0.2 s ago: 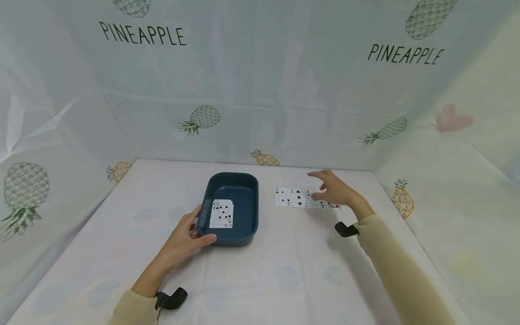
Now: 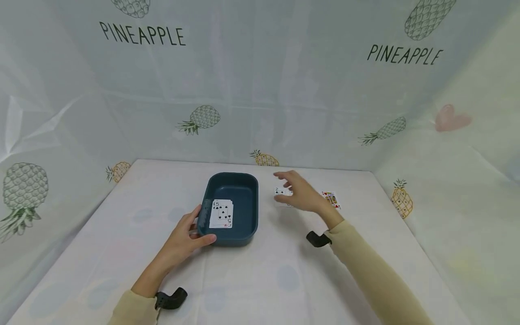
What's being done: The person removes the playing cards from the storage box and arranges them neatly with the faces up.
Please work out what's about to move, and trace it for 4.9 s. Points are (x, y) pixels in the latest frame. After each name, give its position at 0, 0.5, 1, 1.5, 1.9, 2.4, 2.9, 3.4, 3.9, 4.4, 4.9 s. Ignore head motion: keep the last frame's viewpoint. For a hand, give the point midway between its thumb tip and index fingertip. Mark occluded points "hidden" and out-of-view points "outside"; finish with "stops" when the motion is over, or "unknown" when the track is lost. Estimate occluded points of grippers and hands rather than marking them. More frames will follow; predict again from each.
black number playing card: (222, 213) (222, 213) (221, 213) (220, 213) (219, 213) (220, 213) (224, 207) (252, 194) (322, 192) (352, 199) (348, 201)
right hand: (276, 187) (225, 208) (221, 211) (221, 215) (220, 216) (219, 216) (220, 209) (252, 196) (324, 194) (357, 202) (353, 204)

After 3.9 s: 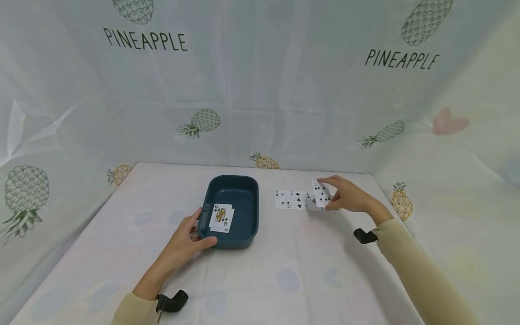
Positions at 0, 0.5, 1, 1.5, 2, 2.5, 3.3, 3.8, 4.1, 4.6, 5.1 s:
black number playing card: (322, 194) (352, 202) (348, 203) stops
right hand: (325, 196) (357, 205) (353, 207) (351, 207) (351, 207) (352, 207) (345, 187) (254, 199) (224, 209) (217, 216) (220, 220)

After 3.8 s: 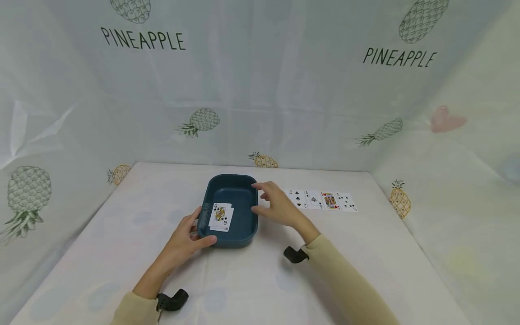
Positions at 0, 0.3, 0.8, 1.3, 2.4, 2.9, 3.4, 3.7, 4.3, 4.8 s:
right hand: (253, 198) (224, 207) (217, 215) (219, 219) (219, 217) (220, 219) (221, 217) (222, 217) (222, 218) (219, 225)

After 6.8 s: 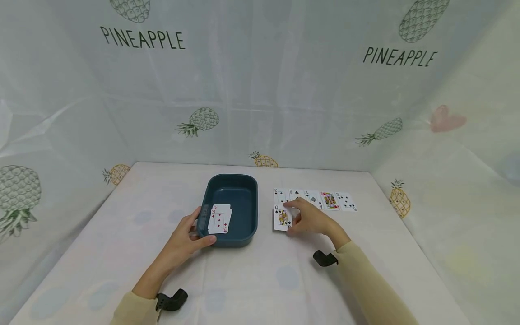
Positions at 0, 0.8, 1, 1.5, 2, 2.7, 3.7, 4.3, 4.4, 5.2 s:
right hand: (288, 221) (288, 223) (289, 223) (289, 223) (256, 208) (216, 221) (215, 224) (216, 221) stops

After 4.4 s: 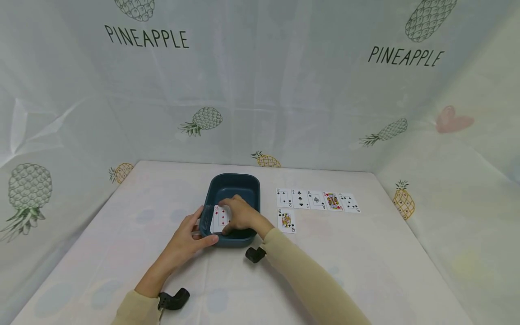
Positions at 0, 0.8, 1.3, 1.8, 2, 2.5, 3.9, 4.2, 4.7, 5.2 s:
low diamonds playing card: (220, 218) (221, 217) (238, 203) (293, 209) (303, 218) (305, 222) stops
right hand: (219, 221) (220, 218) (237, 204) (294, 211) (305, 220) (307, 224) (253, 205) (222, 211) (219, 220) (220, 223)

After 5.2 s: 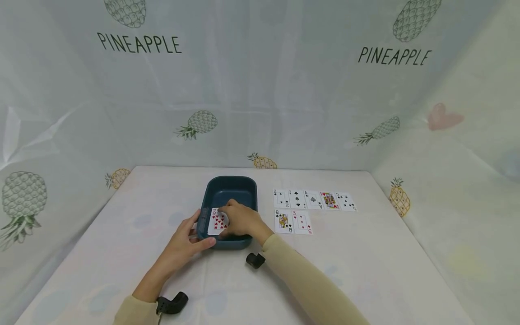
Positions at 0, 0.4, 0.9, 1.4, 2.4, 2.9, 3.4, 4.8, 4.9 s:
ten of hearts playing card: (218, 221) (218, 222) (217, 223) (217, 223) (219, 217) (219, 214) (218, 214) (228, 205) (239, 201)
right hand: (217, 226) (217, 227) (218, 227) (218, 227) (220, 218) (220, 213) (219, 213) (230, 204) (242, 202)

